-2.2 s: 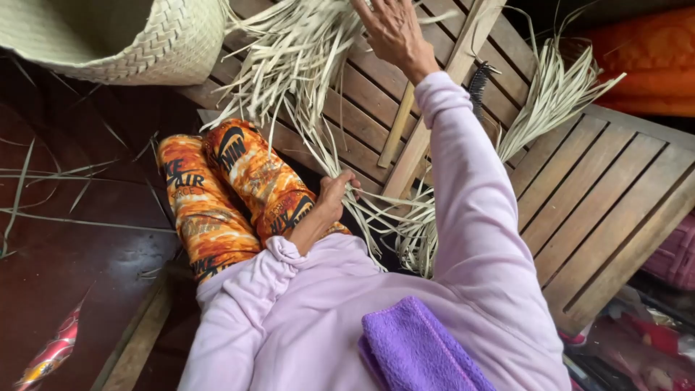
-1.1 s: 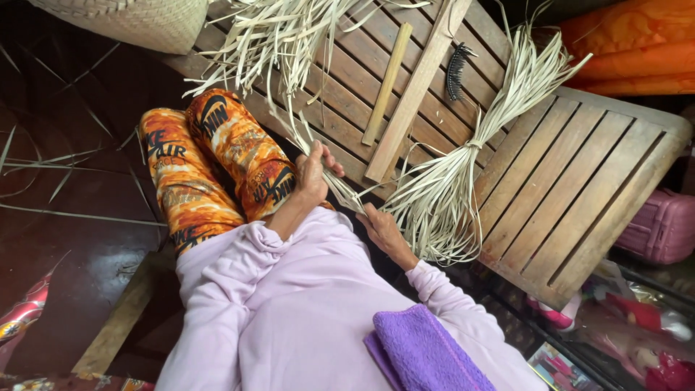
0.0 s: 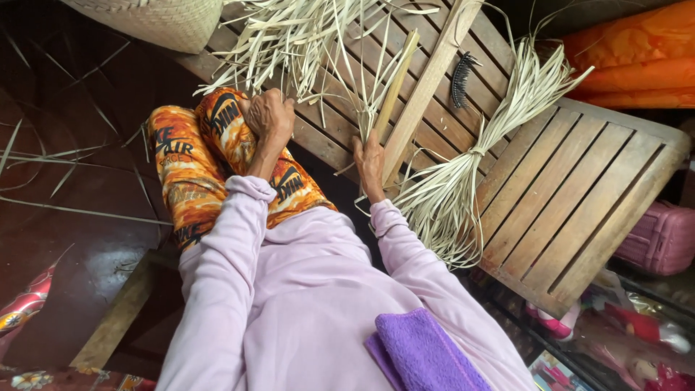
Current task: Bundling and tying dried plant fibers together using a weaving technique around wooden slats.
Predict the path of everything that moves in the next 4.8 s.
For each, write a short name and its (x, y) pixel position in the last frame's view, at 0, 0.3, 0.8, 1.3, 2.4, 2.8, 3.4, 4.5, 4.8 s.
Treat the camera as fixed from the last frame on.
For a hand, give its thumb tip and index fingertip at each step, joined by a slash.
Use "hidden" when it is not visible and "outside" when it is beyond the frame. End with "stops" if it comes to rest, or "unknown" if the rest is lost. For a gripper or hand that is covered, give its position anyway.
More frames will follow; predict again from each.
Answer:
single dried fiber strip: (285, 85) (284, 94) (289, 106) (317, 136) (343, 147) (329, 141) (324, 122) stops
left hand: (293, 98)/(284, 102) (292, 101)/(292, 101) (292, 105)/(287, 103) (321, 140)/(316, 141) (327, 160)/(328, 156) (335, 143)/(333, 140) (348, 134)/(344, 135) (365, 114)/(365, 110) (365, 115)/(363, 113)
right hand: (356, 138)/(363, 138) (352, 139)/(370, 121) (350, 138)/(374, 119) (322, 163)/(310, 155) (380, 116)/(378, 115) (397, 118)/(379, 111) (357, 119)/(357, 121) (377, 112)/(377, 112) (376, 116)/(378, 113)

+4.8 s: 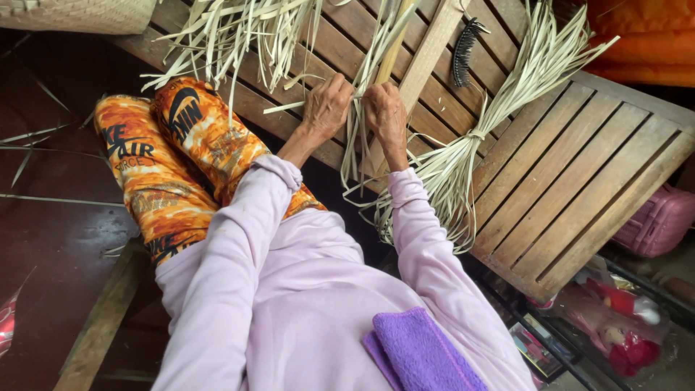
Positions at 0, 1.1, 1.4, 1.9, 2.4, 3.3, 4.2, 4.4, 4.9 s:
left hand: (352, 97)/(350, 95) (345, 104)/(349, 102) (345, 101)/(349, 101) (354, 101)/(351, 100) (356, 99)/(354, 99) (356, 104)/(352, 103) (355, 106)/(353, 104) stops
right hand: (364, 99)/(367, 97) (351, 114)/(350, 115) (349, 114)/(347, 112) (357, 113)/(358, 108) (354, 112)/(359, 115) (372, 94)/(367, 97) (363, 94)/(366, 96) (363, 96)/(366, 97) (362, 98)/(366, 103)

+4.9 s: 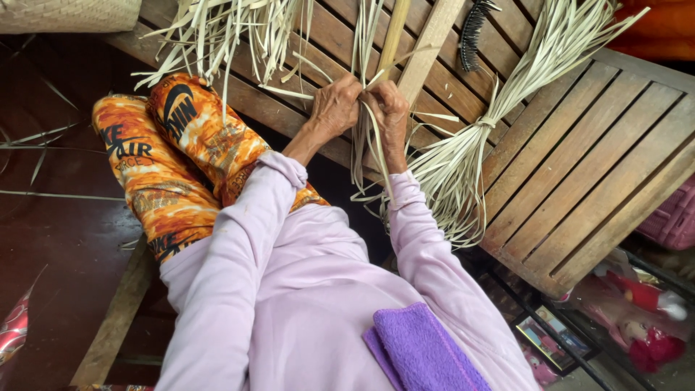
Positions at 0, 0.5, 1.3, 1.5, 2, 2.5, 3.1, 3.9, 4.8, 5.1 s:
small working bundle of dried fiber strips: (362, 89) (365, 96) (366, 97) (366, 96) (367, 100) (366, 104) (370, 101) stops
left hand: (355, 99)/(356, 100) (358, 99)/(362, 98) (361, 100)/(364, 100) (363, 97)/(360, 97) (366, 98)/(360, 97) stops
right hand: (362, 90)/(367, 94) (365, 101)/(365, 105) (354, 116)/(361, 114) (356, 113)/(360, 114) (365, 111)/(371, 107) (365, 112)/(368, 113) (375, 98)/(374, 98) (375, 94)/(381, 97) (371, 111)/(370, 110) (375, 113)/(373, 107)

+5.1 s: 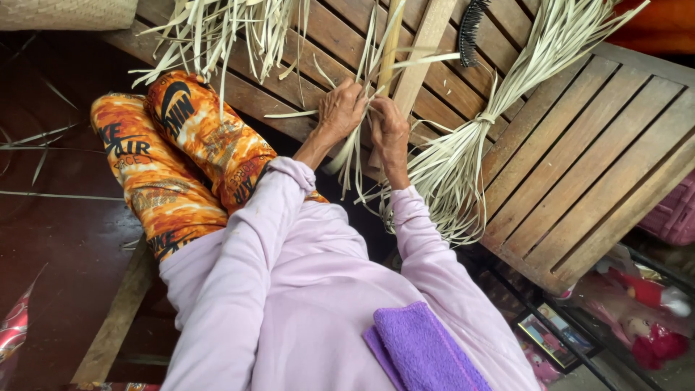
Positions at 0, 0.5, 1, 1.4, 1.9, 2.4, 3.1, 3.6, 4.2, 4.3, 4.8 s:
small working bundle of dried fiber strips: (367, 96) (374, 92) (379, 103) (368, 117) (365, 125) (343, 124) (294, 119) (287, 123) stops
long flat wooden slat: (425, 47) (425, 47) (425, 47) (425, 47) (425, 47) (425, 47) (420, 43) (423, 37) (405, 52) (394, 58) (367, 81)
left hand: (366, 98)/(360, 98) (372, 84)/(366, 84) (383, 125)/(354, 111) (390, 117)/(386, 110) (370, 94)/(380, 123) (337, 83)/(350, 109) (292, 81)/(307, 103) (286, 88)/(299, 107) (290, 96)/(302, 113) stops
right hand: (372, 111)/(370, 105) (355, 106)/(364, 87) (370, 126)/(361, 125) (369, 135)/(374, 122) (371, 153)/(377, 134) (357, 168)/(364, 164) (401, 60)/(432, 49) (400, 66)/(424, 64) (377, 96)/(400, 86) (366, 108)/(389, 95) (357, 153)/(374, 140)

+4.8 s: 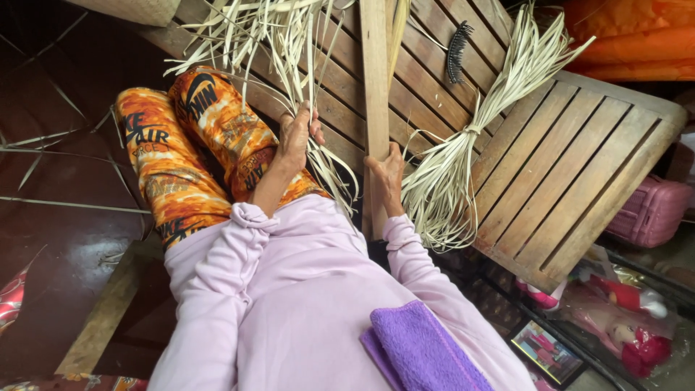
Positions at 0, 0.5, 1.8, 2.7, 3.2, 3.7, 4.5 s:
small working bundle of dried fiber strips: (307, 126) (315, 129) (370, 131) stops
left hand: (311, 102)/(317, 117) (313, 98)/(325, 116) (359, 73)/(325, 63) (365, 133)/(360, 131) (364, 131)/(359, 131) (368, 134)/(359, 134) (295, 102)/(292, 93)
right hand: (364, 157)/(378, 147) (353, 141)/(372, 131) (373, 151)/(371, 151) (365, 147)/(377, 134) (372, 141)/(373, 135) (372, 143)/(373, 136) (364, 143)/(373, 138)

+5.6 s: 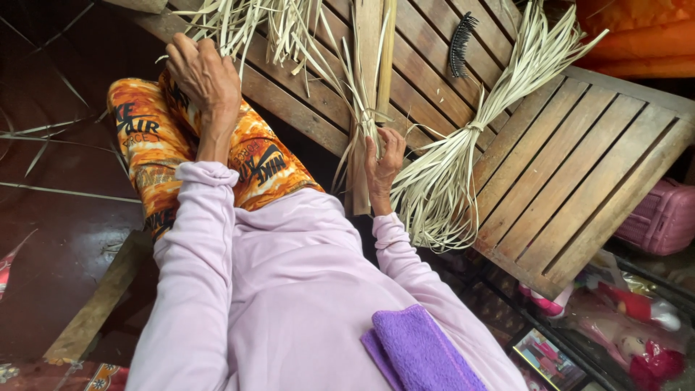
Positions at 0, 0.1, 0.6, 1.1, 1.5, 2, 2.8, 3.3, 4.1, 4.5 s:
single dried fiber strip: (201, 43) (202, 42) (221, 55) (241, 76) (281, 114) (272, 131) (305, 138) (321, 182) (380, 133) (395, 107)
left hand: (227, 56)/(211, 49) (224, 55)/(210, 49) (219, 59)/(222, 57) (234, 94)/(236, 97) (287, 153)/(290, 162) (240, 145)/(249, 143) (304, 121)/(301, 125) (311, 122)/(306, 120) (360, 124)/(361, 123) (366, 124)/(367, 121)
right hand: (371, 135)/(380, 129) (372, 135)/(380, 129) (370, 138)/(373, 132) (328, 150)/(327, 142) (286, 137)/(277, 123) (306, 135)/(301, 130) (313, 181)/(314, 182) (345, 212)/(341, 212) (371, 123)/(374, 124) (375, 121)/(374, 121)

